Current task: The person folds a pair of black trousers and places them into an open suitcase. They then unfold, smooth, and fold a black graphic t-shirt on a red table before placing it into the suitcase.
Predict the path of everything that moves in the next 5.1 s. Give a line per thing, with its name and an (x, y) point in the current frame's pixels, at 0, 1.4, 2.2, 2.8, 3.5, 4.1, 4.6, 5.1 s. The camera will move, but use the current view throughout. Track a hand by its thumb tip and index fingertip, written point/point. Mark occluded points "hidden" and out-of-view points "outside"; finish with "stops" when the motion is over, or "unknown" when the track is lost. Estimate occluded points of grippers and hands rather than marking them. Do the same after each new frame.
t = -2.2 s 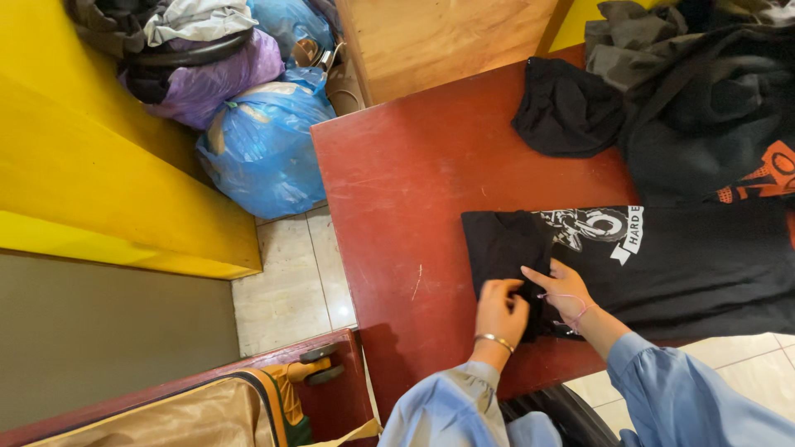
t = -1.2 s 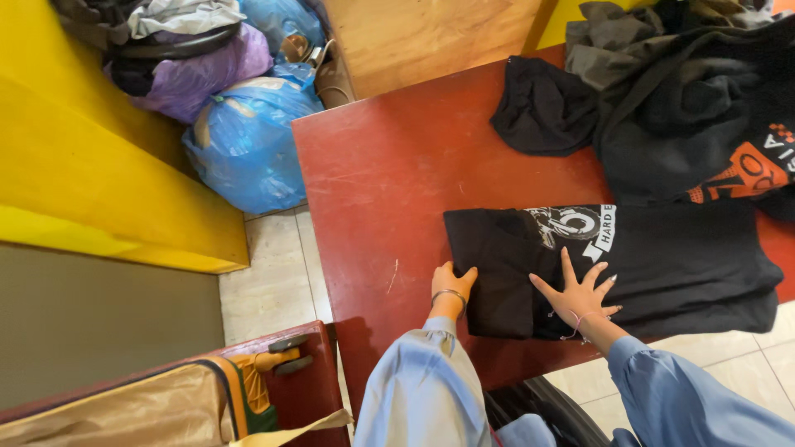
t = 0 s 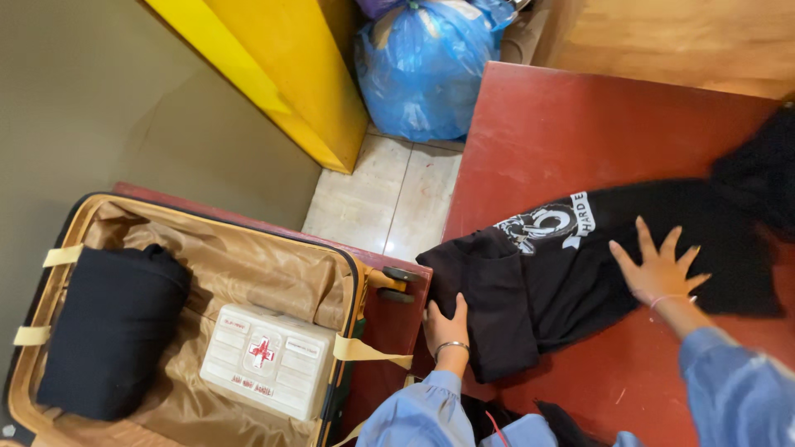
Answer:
black graphic t-shirt: (594, 263) (578, 203) (559, 252) (562, 256) (564, 240) (566, 239) (568, 241) (577, 254)
left hand: (462, 296)/(432, 302) (486, 302)/(492, 323) (500, 385)/(515, 359) (489, 354)/(492, 346) (495, 293)/(484, 291) (489, 281)/(489, 265) (487, 292)/(511, 276) (495, 301)/(503, 284)
right hand: (610, 249)/(640, 219) (535, 283)/(521, 248) (569, 413)/(573, 357) (619, 397)/(607, 359) (629, 309)/(640, 309) (648, 310)/(661, 294) (653, 333)/(609, 300) (662, 336)/(637, 313)

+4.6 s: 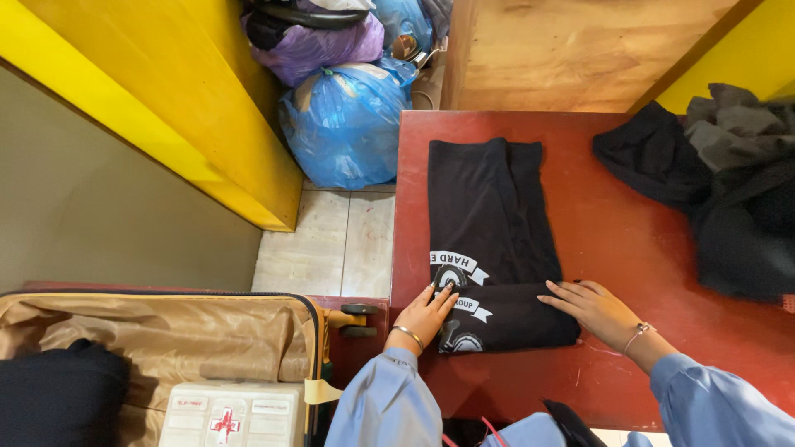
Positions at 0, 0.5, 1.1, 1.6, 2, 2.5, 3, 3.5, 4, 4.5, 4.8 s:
black graphic t-shirt: (494, 251) (504, 260) (508, 261) (510, 258) (503, 249) (505, 242) (502, 234) (518, 249) (546, 297) (569, 338) (522, 377)
left hand: (438, 313)/(456, 293) (446, 319)/(450, 302) (459, 297)/(446, 299) (451, 293)/(477, 276) (434, 285)/(454, 266) (467, 248)/(439, 238) (457, 228)/(434, 222) (463, 242)/(463, 257) (477, 281)/(481, 287) (494, 348)/(496, 339) (437, 409)/(432, 380)
right hand: (579, 314)/(538, 293) (588, 316)/(564, 301) (571, 296)/(578, 314) (599, 302)/(553, 275) (574, 291)/(552, 262) (549, 234)/(569, 243) (541, 218)/(565, 227) (562, 222)/(552, 237) (593, 267)/(583, 282) (628, 300)/(604, 298) (576, 322)/(555, 323)

